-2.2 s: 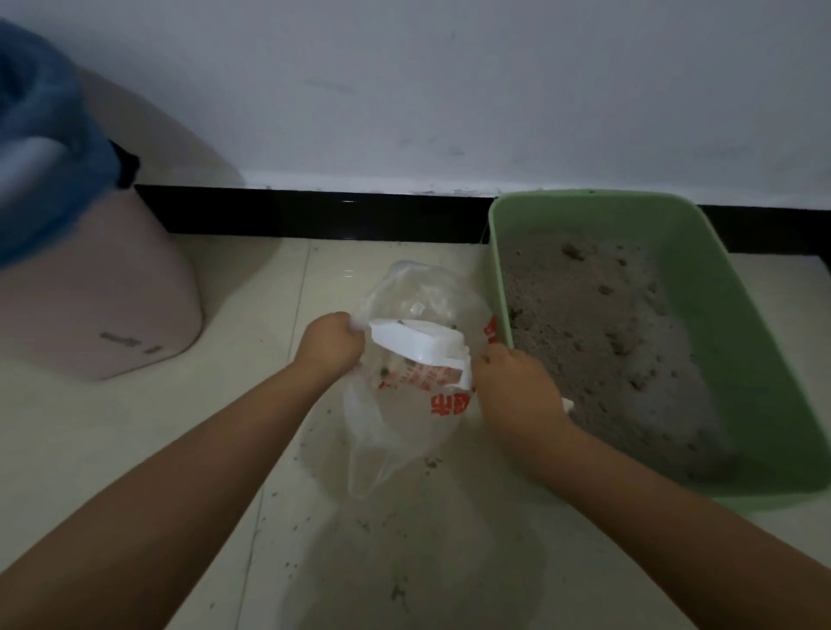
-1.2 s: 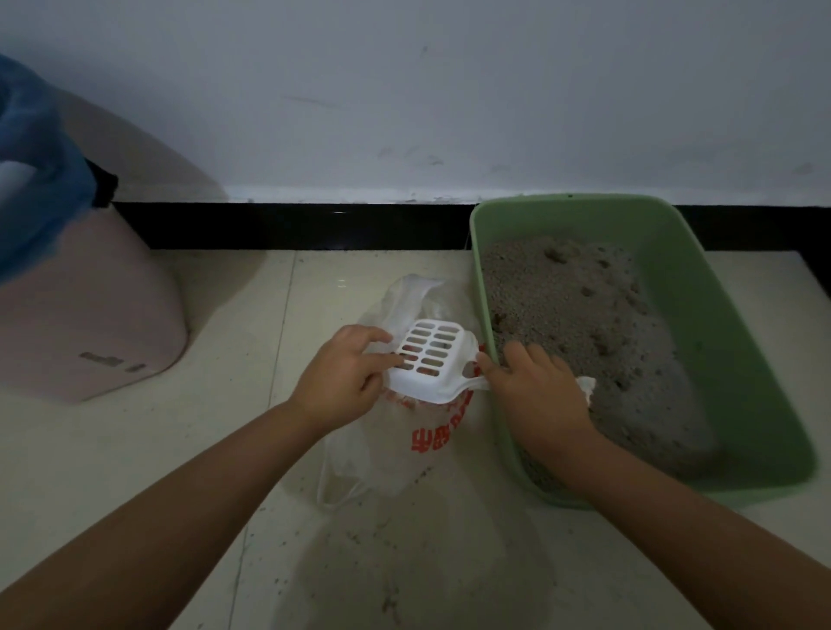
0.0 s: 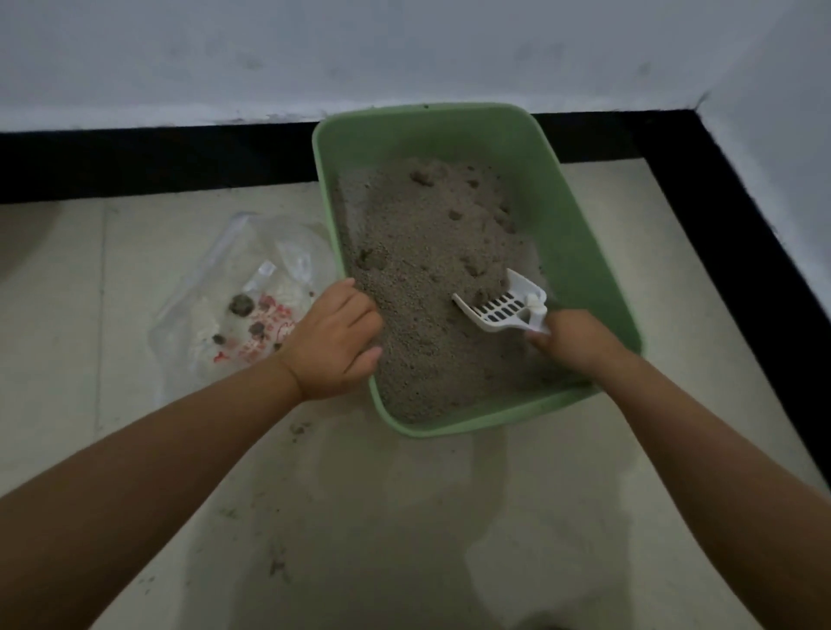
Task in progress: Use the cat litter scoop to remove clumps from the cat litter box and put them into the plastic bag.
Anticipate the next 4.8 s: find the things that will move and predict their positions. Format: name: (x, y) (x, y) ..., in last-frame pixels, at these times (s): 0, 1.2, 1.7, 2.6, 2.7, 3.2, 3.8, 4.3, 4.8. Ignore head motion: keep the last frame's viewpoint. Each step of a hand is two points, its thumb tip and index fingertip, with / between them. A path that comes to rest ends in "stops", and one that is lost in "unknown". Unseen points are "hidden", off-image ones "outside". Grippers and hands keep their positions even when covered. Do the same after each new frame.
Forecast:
white slotted litter scoop: (512, 309) (482, 252) (458, 273) (260, 308) (271, 320) (427, 214) (415, 290) (403, 254) (466, 253)
clear plastic bag with red print: (247, 312) (247, 312) (247, 312) (231, 352) (229, 350) (254, 345) (232, 318) stops
left hand: (380, 331)/(368, 328) (377, 334)/(364, 333) (381, 336)/(364, 332) (145, 280)/(138, 313) (144, 281)/(141, 316) (236, 272)/(230, 248) (379, 333)/(367, 341) stops
right hand: (522, 327)/(541, 351) (489, 298)/(502, 298) (478, 317)/(489, 321) (335, 313)/(335, 300) (347, 337)/(354, 335) (455, 285)/(461, 298) (429, 313)/(443, 334) (411, 289)/(417, 303) (479, 301)/(486, 320)

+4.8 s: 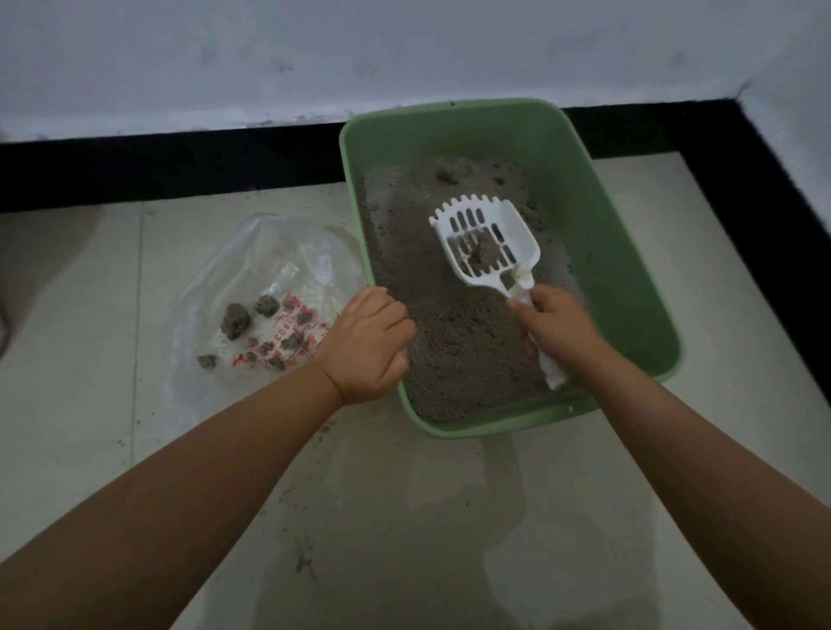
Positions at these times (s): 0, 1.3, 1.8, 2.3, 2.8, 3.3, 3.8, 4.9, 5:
white slotted litter scoop: (493, 252) (272, 285) (558, 272) (521, 253) (529, 226) (502, 251) (508, 259) (280, 313) (283, 308)
clear plastic bag with red print: (262, 318) (258, 345) (255, 309) (255, 309) (255, 309) (255, 309) (255, 309) (261, 340) (262, 344)
left hand: (402, 333)/(391, 337) (152, 286)/(156, 276) (393, 295)/(377, 300) (390, 286)/(380, 296) (391, 285)/(379, 295) (400, 323)/(387, 334) (401, 328)/(385, 338) (152, 284)/(163, 301) (149, 291)/(160, 307)
right hand: (506, 301)/(514, 320) (342, 317)/(334, 297) (571, 294)/(592, 327) (535, 273)/(541, 283) (539, 257)/(543, 272) (525, 290)/(529, 304) (535, 296)/(541, 312) (359, 351)/(350, 332) (381, 372)/(365, 350)

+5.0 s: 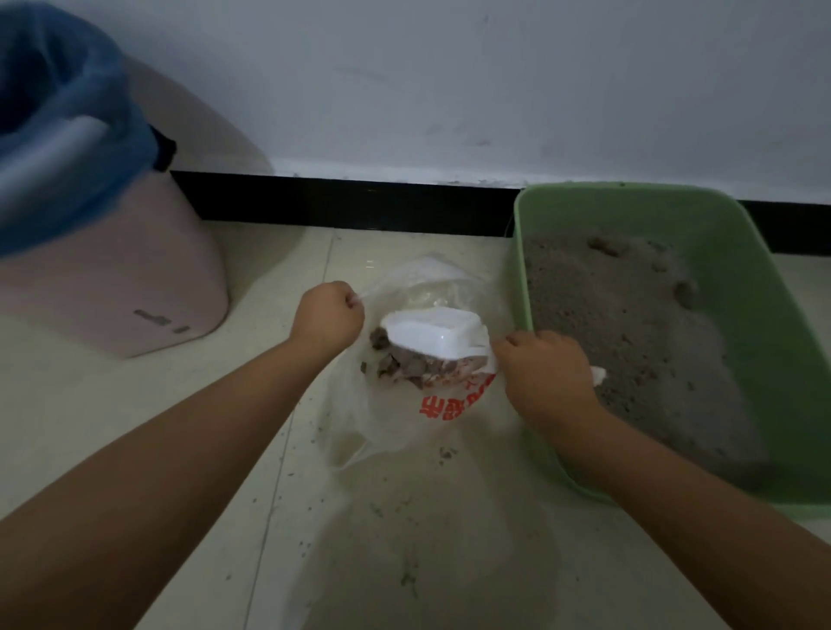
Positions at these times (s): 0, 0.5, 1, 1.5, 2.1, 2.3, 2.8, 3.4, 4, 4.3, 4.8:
white slotted litter scoop: (448, 336) (717, 345) (704, 338) (672, 293) (682, 285) (665, 303) (642, 344) (527, 322) (446, 316) (569, 283) (670, 324)
clear plastic bag with red print: (413, 364) (411, 335) (411, 335) (411, 335) (411, 335) (411, 335) (411, 335) (414, 363) (408, 366) (422, 367) (410, 339)
left hand: (350, 301)/(353, 315) (511, 326)/(499, 328) (543, 334)/(526, 343) (543, 337)/(530, 342) (548, 339)/(529, 342) (564, 366)/(545, 354) (562, 403)/(543, 393) (393, 309)/(376, 262) (353, 296)/(356, 314) (404, 295)/(394, 268) (552, 350)/(527, 359)
right hand: (523, 415)/(515, 391) (728, 374)/(736, 419) (719, 349)/(717, 348) (686, 308)/(694, 312) (692, 324)/(703, 340) (677, 344)/(685, 367) (660, 384)/(668, 393) (565, 370)/(586, 392) (495, 355)/(489, 338) (592, 355)/(579, 363) (684, 345)/(697, 358)

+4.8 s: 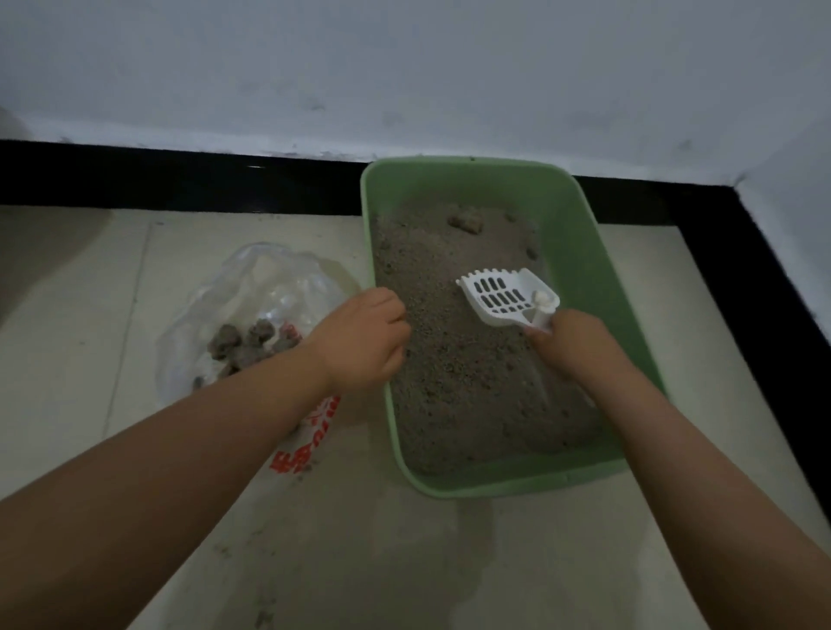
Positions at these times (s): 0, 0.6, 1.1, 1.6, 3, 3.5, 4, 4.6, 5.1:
white slotted litter scoop: (517, 301) (475, 257) (500, 259) (522, 336) (329, 290) (572, 315) (528, 265) (525, 248) (541, 234)
clear plastic bag with red print: (253, 344) (253, 344) (253, 344) (253, 344) (260, 375) (251, 348) stops
large oblong litter clump: (465, 223) (465, 223) (494, 247) (514, 329) (292, 360) stops
left hand: (401, 342)/(380, 352) (405, 340)/(394, 348) (401, 342)/(389, 346) (415, 404)/(389, 405) (184, 326)/(162, 273) (397, 339)/(376, 354) (407, 336)/(389, 352) stops
right hand: (527, 322)/(542, 331) (481, 269)/(489, 279) (505, 293)/(511, 307) (537, 377)/(561, 413) (387, 347)/(381, 333) (583, 329)/(594, 353) (543, 264)/(547, 299) (533, 273)/(540, 293) (543, 271)/(544, 289)

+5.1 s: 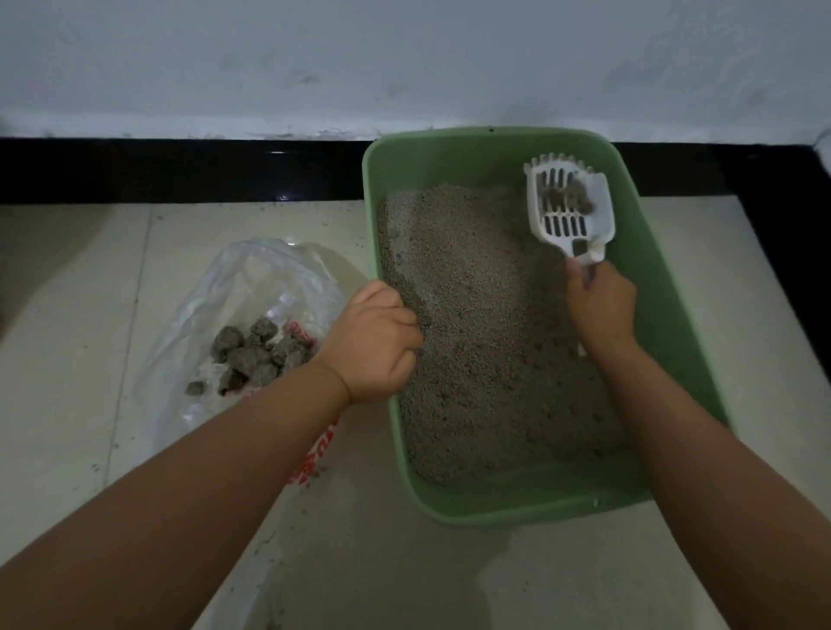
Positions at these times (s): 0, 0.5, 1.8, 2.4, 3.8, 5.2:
white slotted litter scoop: (571, 216) (532, 311) (593, 362) (468, 321) (554, 308) (505, 269)
left hand: (412, 341)/(394, 360) (403, 382)/(396, 366) (382, 391)/(377, 393) (417, 395)/(400, 395) (415, 400)/(396, 398) (418, 390)/(401, 397)
right hand: (573, 259)/(574, 278) (562, 353)/(570, 389) (628, 382)/(650, 400) (482, 338)/(480, 310) (576, 348)/(590, 379) (510, 287)/(517, 316)

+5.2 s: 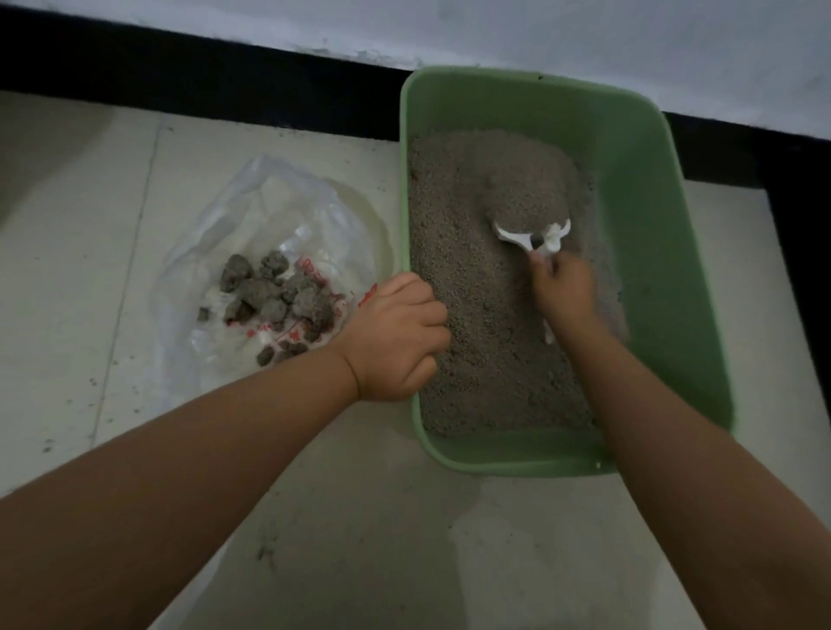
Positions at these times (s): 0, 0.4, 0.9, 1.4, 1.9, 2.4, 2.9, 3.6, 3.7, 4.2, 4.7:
white slotted litter scoop: (532, 231) (545, 251) (596, 265) (550, 322) (540, 286) (590, 362) (474, 290) (481, 210) (493, 202) (542, 271) (544, 275)
left hand: (437, 338)/(417, 345) (434, 338)/(412, 343) (436, 360)/(410, 347) (436, 359)/(413, 356) (435, 353)/(417, 352) (439, 350)/(422, 350) (438, 352)/(419, 352) (434, 350)/(417, 349) (434, 349)/(416, 348) (448, 375)/(423, 358) (435, 378)/(412, 364)
right hand: (535, 250)/(537, 281) (562, 300)/(575, 335) (609, 324)/(618, 349) (578, 360)/(612, 396) (569, 314)/(599, 351) (624, 389)/(668, 419) (483, 305)/(500, 339) (488, 254)/(490, 268) (505, 254)/(511, 270) (561, 326)/(576, 353) (570, 330)/(574, 346)

